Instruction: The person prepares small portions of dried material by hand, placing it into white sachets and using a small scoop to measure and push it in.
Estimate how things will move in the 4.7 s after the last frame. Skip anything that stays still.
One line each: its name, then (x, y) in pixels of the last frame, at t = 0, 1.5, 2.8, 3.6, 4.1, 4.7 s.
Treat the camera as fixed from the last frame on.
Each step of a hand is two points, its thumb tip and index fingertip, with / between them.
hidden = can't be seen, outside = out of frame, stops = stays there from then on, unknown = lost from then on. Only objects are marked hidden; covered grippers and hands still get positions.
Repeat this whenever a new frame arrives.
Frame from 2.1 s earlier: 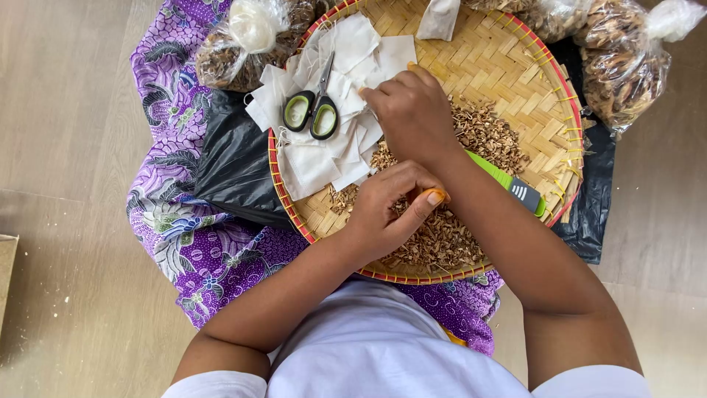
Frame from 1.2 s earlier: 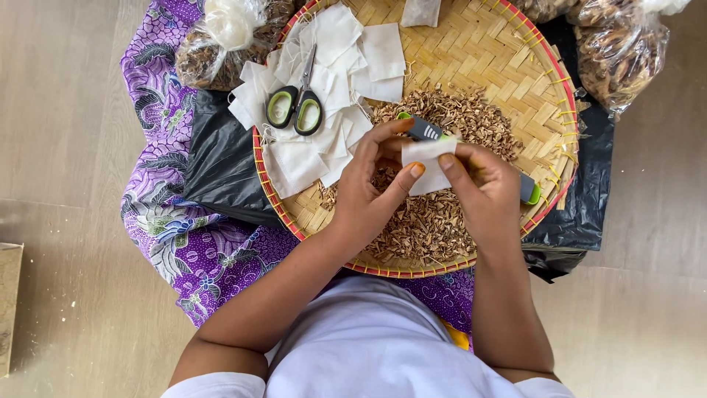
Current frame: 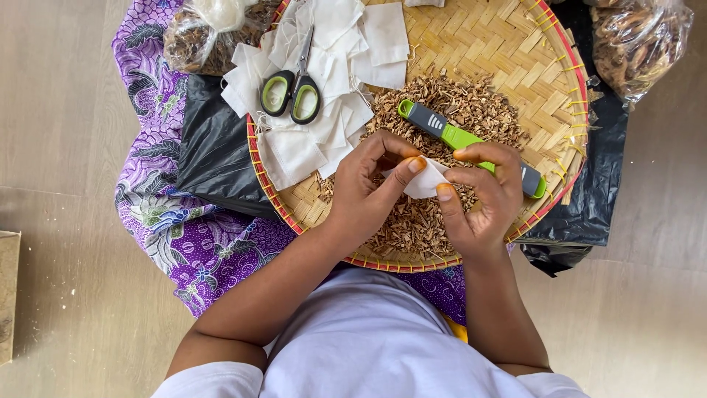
white drawstring sachet: (425, 179) (443, 171) (426, 159) (397, 142) stops
green and grey measuring scoop: (468, 146) (468, 146) (468, 146) (486, 165) (464, 192) (485, 178)
left hand: (415, 159)/(416, 154) (444, 192)/(440, 149) (415, 158)/(419, 135) (385, 147)/(382, 130) (379, 146)/(380, 129) (384, 147)/(387, 131)
right hand: (443, 184)/(448, 184) (473, 180)/(479, 175) (478, 187)/(489, 163) (468, 168)/(476, 138) (443, 198)/(453, 172) (466, 185)/(472, 156)

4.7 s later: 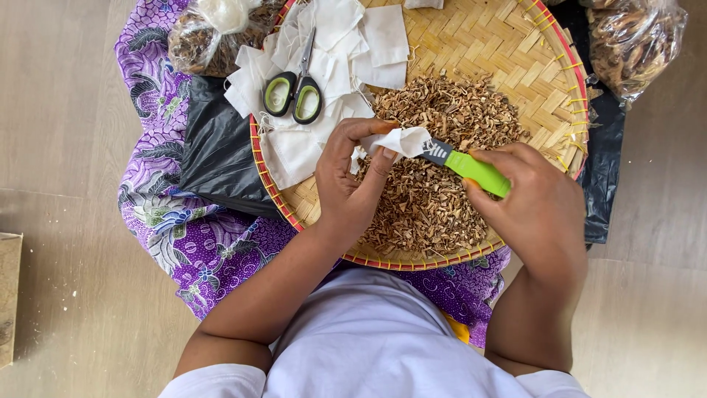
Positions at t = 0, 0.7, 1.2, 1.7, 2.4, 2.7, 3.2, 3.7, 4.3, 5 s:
white drawstring sachet: (401, 142) (404, 141) (405, 142) (403, 138) (402, 146) (406, 148) (413, 153) (414, 154) (409, 144) (428, 158)
green and grey measuring scoop: (486, 176) (508, 157) (498, 159) (519, 161) (532, 166) (538, 156) (548, 156) (551, 153) (530, 135) (467, 155)
left hand: (387, 145)/(390, 129) (389, 144)/(392, 130) (391, 146)/(395, 129) (391, 141)/(394, 124) (407, 149)/(410, 129) (410, 150)/(410, 125) (415, 153)/(410, 124) (415, 154)/(410, 125) (403, 148)/(395, 119) (414, 160)/(408, 139)
right hand: (468, 183)/(473, 155) (494, 161)/(490, 132) (477, 164)/(477, 133) (507, 172)/(505, 135) (509, 173)/(515, 136) (512, 151)/(517, 134) (530, 138)/(529, 143) (540, 132)/(537, 147) (508, 140)/(528, 113) (444, 163)/(449, 150)

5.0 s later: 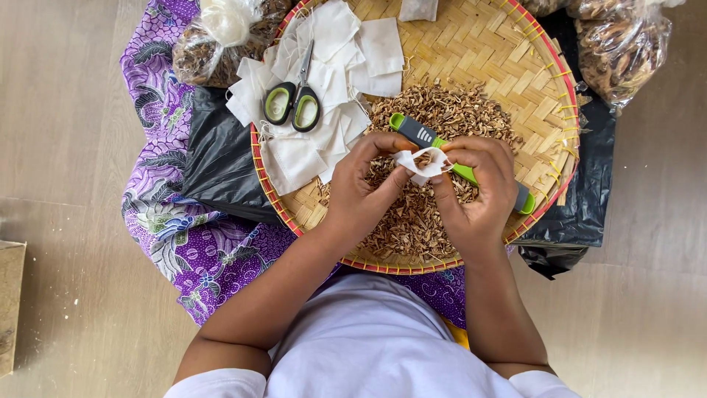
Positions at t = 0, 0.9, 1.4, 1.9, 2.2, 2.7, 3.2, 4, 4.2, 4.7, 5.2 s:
white drawstring sachet: (422, 164) (430, 169) (401, 143) (395, 141) (395, 141) (394, 141) (396, 140) (395, 141) (398, 140) (401, 142) (409, 149)
green and grey measuring scoop: (460, 161) (460, 161) (462, 161) (471, 158) (472, 162) (495, 169) (497, 152) (486, 144) (482, 146) (504, 155) (532, 148)
left hand: (409, 165)/(403, 146) (413, 164)/(417, 160) (379, 146)/(380, 141) (373, 143)/(372, 138) (372, 143)/(371, 138) (374, 145)/(371, 134) (375, 144)/(372, 135) (375, 144)/(375, 135) (377, 145)/(377, 136) (379, 144)/(380, 138) (392, 149)/(394, 142)
right hand: (437, 168)/(442, 155) (438, 171)/(446, 169) (452, 168)/(462, 142) (461, 162)/(463, 130) (460, 174)/(455, 151) (474, 181)/(471, 147) (477, 161)/(472, 134) (468, 156)/(460, 134) (469, 161)/(457, 137) (499, 168)/(485, 139) (514, 158)/(515, 125)

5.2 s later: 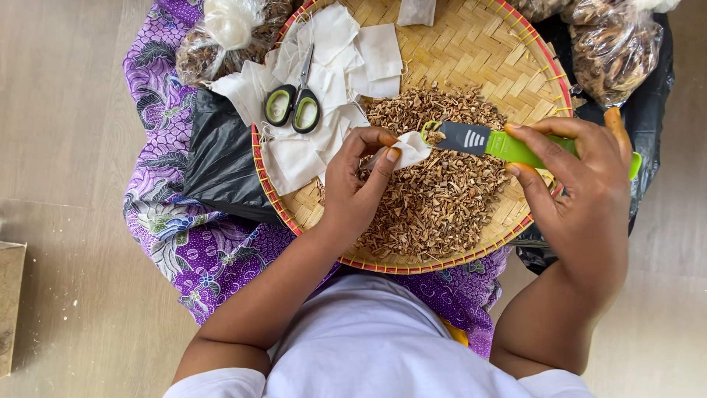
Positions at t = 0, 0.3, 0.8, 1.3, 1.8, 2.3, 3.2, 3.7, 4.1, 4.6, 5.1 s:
white drawstring sachet: (409, 150) (410, 151) (410, 152) (409, 153) (407, 156) (406, 155) (423, 164) (401, 155) (402, 148) (391, 146) (393, 147)
green and grey measuring scoop: (528, 149) (531, 146) (541, 148) (548, 151) (540, 157) (533, 156) (466, 161) (461, 155) (461, 158) (473, 181) (499, 179)
left hand: (392, 150)/(394, 144) (392, 150)/(394, 144) (394, 150)/(394, 144) (394, 151)/(394, 144) (393, 151)/(393, 144) (392, 152)/(391, 142) (400, 162)/(403, 158) (376, 147)/(376, 139) (377, 148)/(375, 141) (368, 146)/(364, 140) (370, 146)/(366, 137)
right hand: (511, 159)/(512, 127) (507, 152)/(513, 125) (501, 136)/(506, 137) (520, 134)/(507, 148) (506, 145)/(506, 157) (511, 148)/(508, 158) (437, 167)/(447, 160) (446, 158)/(452, 130) (451, 171)/(456, 136) (459, 194)/(455, 160) (486, 187)/(481, 156)

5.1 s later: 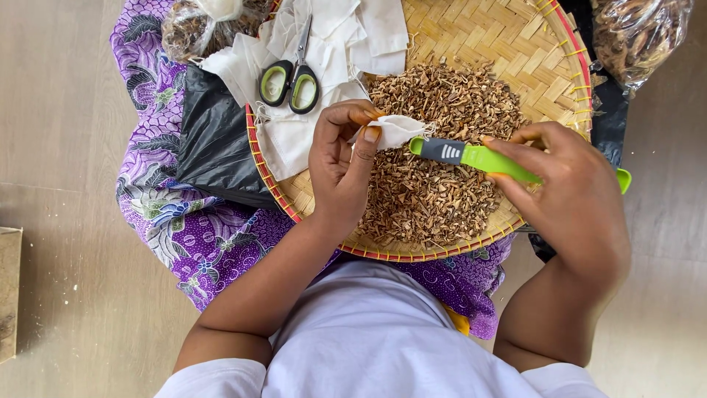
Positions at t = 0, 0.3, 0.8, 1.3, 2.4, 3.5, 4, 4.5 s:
white drawstring sachet: (397, 130) (397, 131) (400, 131) (402, 132) (412, 139) (419, 145) (416, 146) (415, 140)
green and grey measuring scoop: (508, 165) (513, 164) (554, 153) (520, 156) (553, 163) (561, 143) (567, 133) (570, 137)
left hand: (371, 130)/(367, 120) (372, 129)/(369, 120) (375, 129)/(371, 122) (377, 131)/(372, 122) (399, 133)/(398, 127) (416, 146)/(409, 136) (409, 141)/(402, 132) (402, 135)/(396, 125)
right hand: (494, 173)/(490, 140) (497, 174)/(492, 141) (530, 161)/(535, 130) (505, 169)/(497, 137) (530, 172)/(538, 134) (522, 131)/(523, 136) (530, 117)/(533, 132) (552, 119)/(558, 150)

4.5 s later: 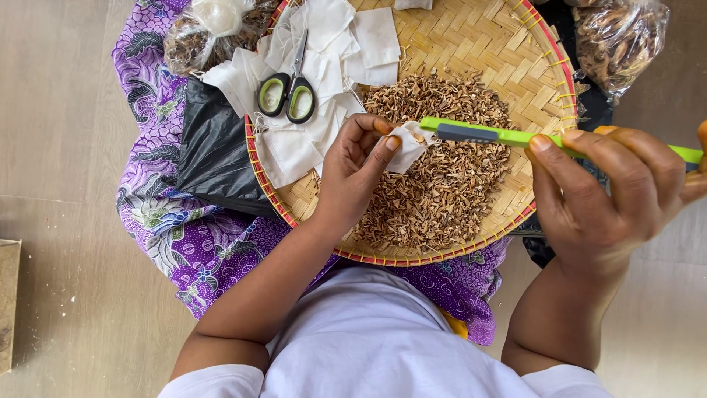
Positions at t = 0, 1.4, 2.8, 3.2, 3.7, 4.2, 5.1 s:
white drawstring sachet: (407, 146) (416, 149) (424, 158) (432, 155) (430, 158) (426, 156) (395, 128)
green and grey measuring scoop: (552, 142) (458, 148) stops
left hand: (394, 142)/(388, 132) (404, 147)/(399, 141) (409, 150)/(405, 144) (415, 153)/(409, 149) (420, 157)/(416, 151) (406, 150)/(404, 145) (380, 136)/(377, 128)
right hand: (535, 125)/(541, 153) (428, 156)/(434, 144) (440, 160)/(446, 158) (441, 167)/(465, 145) (424, 164)/(439, 160) (440, 162)/(454, 143) (437, 145)/(445, 125)

